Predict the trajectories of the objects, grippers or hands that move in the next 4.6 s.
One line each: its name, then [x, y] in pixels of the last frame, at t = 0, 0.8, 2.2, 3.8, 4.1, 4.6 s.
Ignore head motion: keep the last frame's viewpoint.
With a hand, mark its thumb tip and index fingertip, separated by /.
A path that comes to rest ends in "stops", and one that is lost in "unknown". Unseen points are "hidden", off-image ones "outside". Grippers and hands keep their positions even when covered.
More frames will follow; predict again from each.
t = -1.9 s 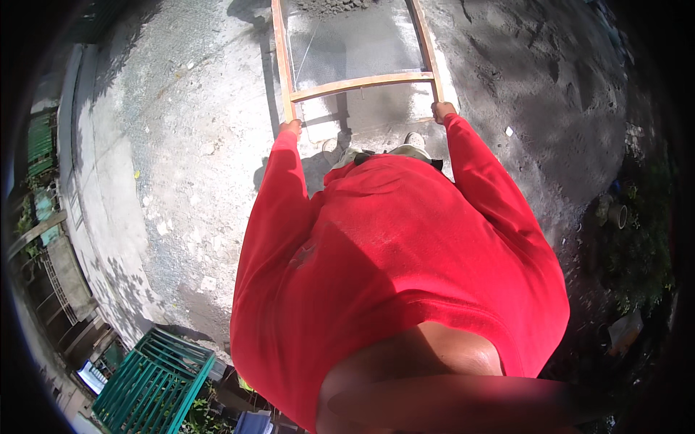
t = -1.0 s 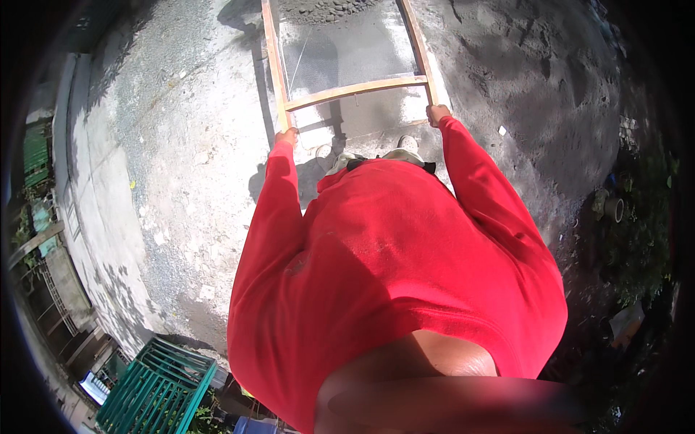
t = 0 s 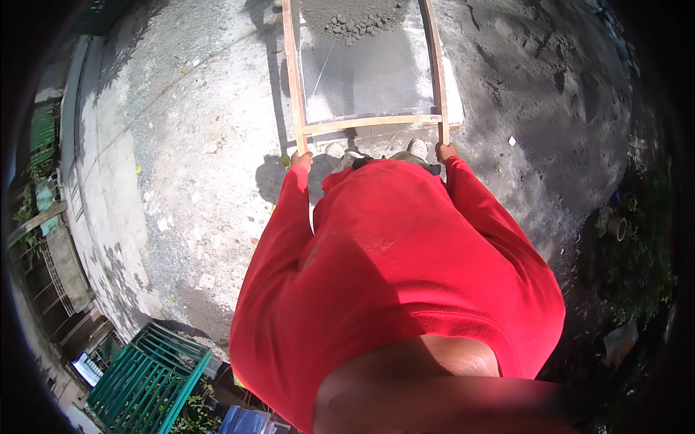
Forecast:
wooden-framed mesh sieve with gravel: [362, 39] [363, 12] outside outside outside [362, 6]
left hand: [310, 151]/[309, 152] [312, 136]/[311, 139] [288, 67]/[287, 69] [299, 92]/[298, 95] [294, 82]/[294, 86] [309, 125]/[307, 128]
right hand: [438, 143]/[438, 145] [439, 127]/[440, 129] [445, 57]/[447, 58] [443, 81]/[446, 83] [440, 73]/[442, 75] [438, 120]/[437, 121]

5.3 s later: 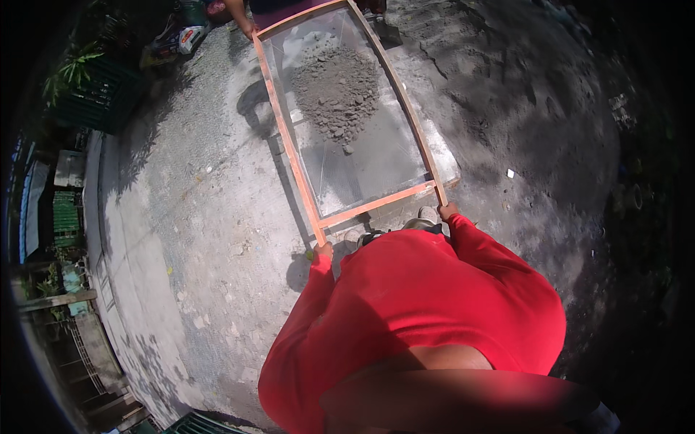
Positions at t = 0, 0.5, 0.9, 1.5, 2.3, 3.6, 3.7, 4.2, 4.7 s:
wooden-framed mesh sieve with gravel: [346, 110] [327, 75] [344, 111] [344, 111] [342, 116] [348, 113] [341, 105] [344, 118] [341, 104]
left hand: [329, 243]/[329, 245] [292, 178]/[291, 182] [328, 240]/[327, 243] [320, 222]/[320, 224] [310, 203]/[311, 206] [327, 229]/[325, 232] [312, 200]/[311, 203] [326, 237]/[325, 238] [301, 183]/[302, 185]
right hand: [438, 207]/[441, 210] [417, 137]/[417, 138] [439, 203]/[440, 207] [432, 183]/[435, 186] [426, 161]/[429, 162] [437, 191]/[438, 194] [428, 158]/[429, 159] [436, 201]/[437, 203] [424, 138]/[426, 139]

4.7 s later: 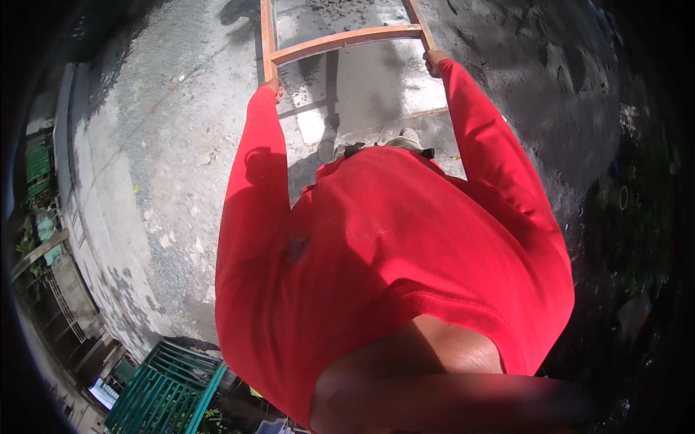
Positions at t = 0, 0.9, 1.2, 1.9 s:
wooden-framed mesh sieve with gravel: [338, 5] [269, 23] [247, 53] [211, 142]
left hand: [279, 84]/[280, 86] [270, 145]/[272, 151] [259, 183]/[262, 185] [253, 243]/[250, 243]
right hand: [424, 56]/[425, 57] [388, 88]/[390, 91] [365, 123]/[367, 125] [339, 168]/[341, 168]

